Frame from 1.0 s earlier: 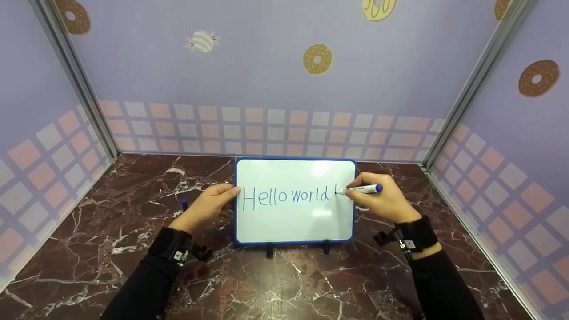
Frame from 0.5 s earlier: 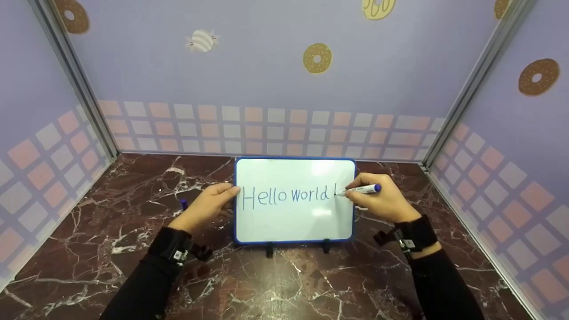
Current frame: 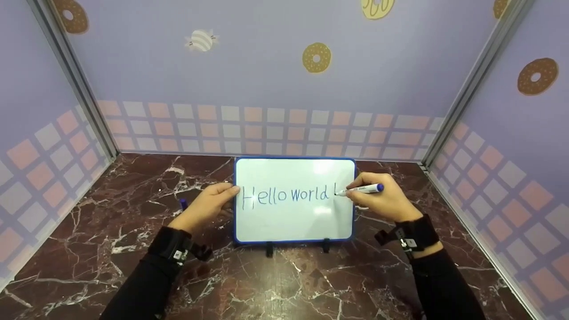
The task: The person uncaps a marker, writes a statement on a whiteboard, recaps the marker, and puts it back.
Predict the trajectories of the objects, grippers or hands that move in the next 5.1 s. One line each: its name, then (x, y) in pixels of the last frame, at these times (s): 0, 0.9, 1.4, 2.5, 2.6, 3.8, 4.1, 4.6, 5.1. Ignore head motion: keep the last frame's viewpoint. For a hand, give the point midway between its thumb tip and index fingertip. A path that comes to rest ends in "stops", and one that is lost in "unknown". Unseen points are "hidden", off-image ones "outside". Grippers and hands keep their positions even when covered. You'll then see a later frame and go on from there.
white marker with blue end: (362, 190) (358, 192) (358, 192) (360, 189) (360, 189) (351, 190) (350, 188) (348, 185) (345, 190)
blue marker cap: (183, 204) (183, 204) (183, 204) (183, 204) (183, 204) (181, 185) (181, 181) (254, 183) (288, 192)
left hand: (238, 189) (239, 189) (239, 189) (206, 171) (198, 172) (184, 199) (191, 179) (254, 178) (289, 190)

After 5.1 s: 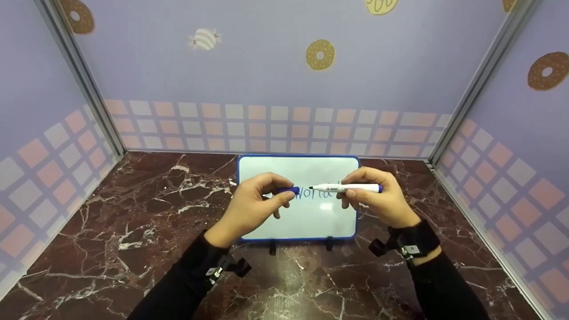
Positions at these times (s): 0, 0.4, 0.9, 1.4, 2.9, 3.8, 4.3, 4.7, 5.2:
white marker with blue end: (348, 188) (340, 192) (334, 196) (330, 195) (319, 199) (358, 200) (393, 199) (404, 204) (407, 211)
blue marker cap: (289, 190) (295, 194) (298, 198) (293, 195) (288, 194) (333, 190) (371, 186) (384, 193) (389, 202)
left hand: (291, 188) (296, 193) (300, 197) (297, 195) (293, 195) (253, 188) (223, 189) (205, 192) (194, 197)
right hand: (341, 186) (335, 190) (330, 195) (324, 194) (310, 199) (352, 200) (387, 199) (398, 204) (401, 211)

